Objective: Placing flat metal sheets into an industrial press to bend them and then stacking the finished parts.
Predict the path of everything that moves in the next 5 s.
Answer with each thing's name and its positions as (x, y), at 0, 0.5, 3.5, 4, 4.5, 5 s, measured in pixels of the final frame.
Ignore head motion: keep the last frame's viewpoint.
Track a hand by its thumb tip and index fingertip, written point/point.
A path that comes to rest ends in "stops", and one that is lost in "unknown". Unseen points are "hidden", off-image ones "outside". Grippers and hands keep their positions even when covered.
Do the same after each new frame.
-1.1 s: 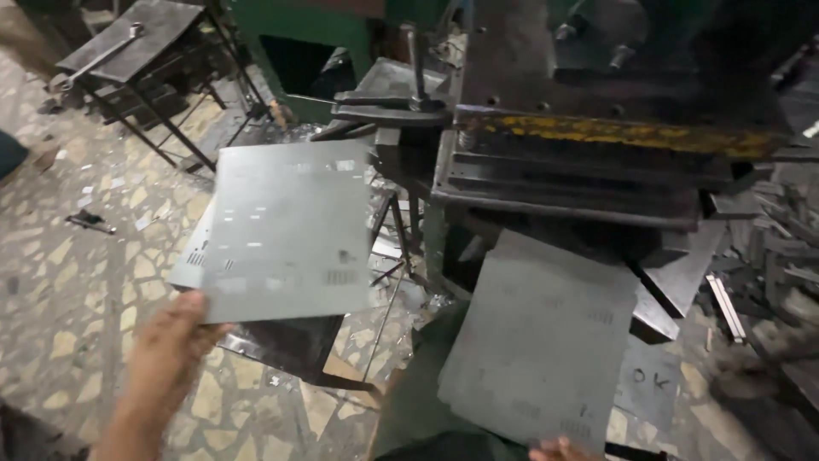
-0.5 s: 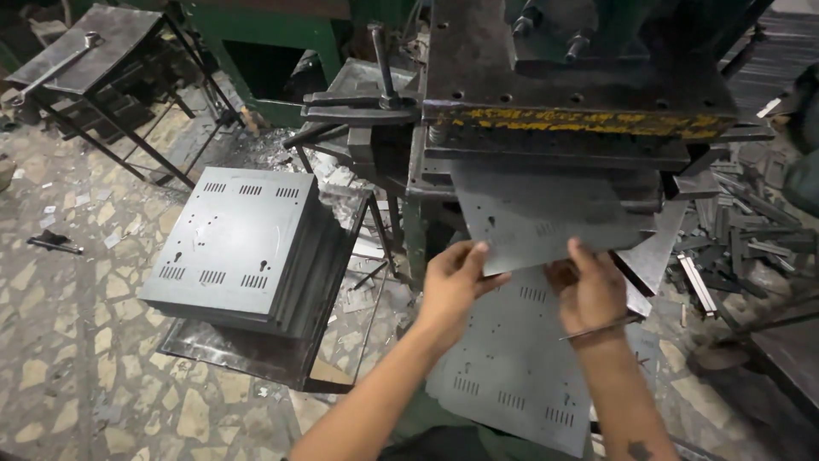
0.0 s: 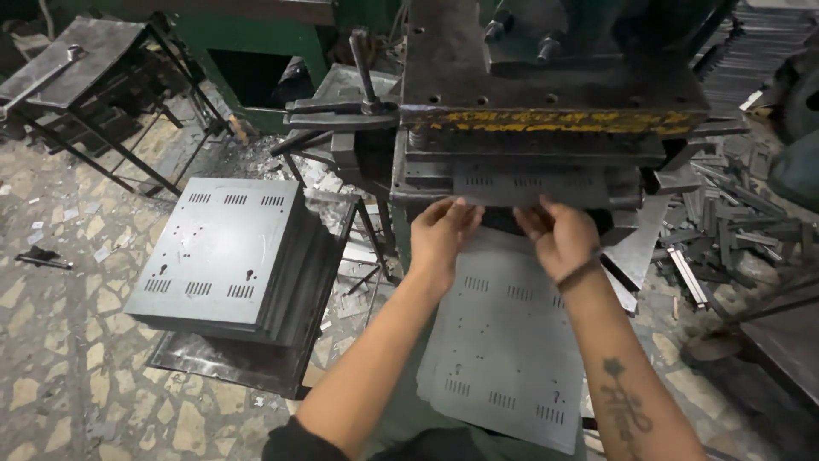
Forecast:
flat slotted metal sheet: (530, 179) (510, 186) (497, 311) (497, 311) (493, 325) (481, 357)
flat slotted metal sheet: hidden hidden (152, 232) (184, 267) (142, 325) (507, 244)
left hand: (460, 199)/(459, 199) (434, 200)/(438, 200) (52, 306)/(74, 314) (183, 281)/(146, 277) (55, 413)/(88, 400) (429, 269)/(445, 266)
right hand: (544, 194)/(543, 199) (525, 187)/(529, 195) unknown

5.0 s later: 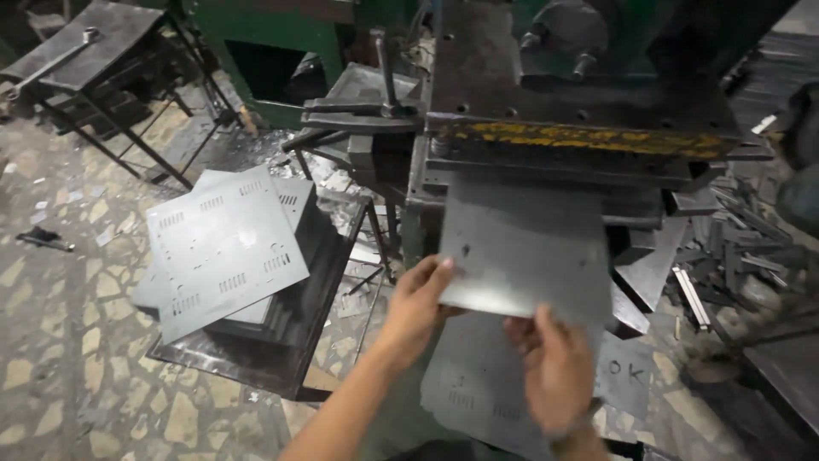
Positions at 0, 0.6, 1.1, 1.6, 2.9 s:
flat slotted metal sheet: (525, 246) (555, 191) (515, 190) (520, 186) (527, 339)
flat slotted metal sheet: (227, 250) (227, 250) (227, 250) (223, 242) (196, 301)
left hand: (447, 266)/(462, 264) (484, 203)/(486, 209) (429, 211)/(433, 211) (204, 273)/(163, 264) (169, 396)/(155, 360)
right hand: (547, 309)/(523, 316) (569, 201)/(567, 209) (528, 205)/(528, 213) (536, 205)/(531, 206) (541, 440)/(541, 423)

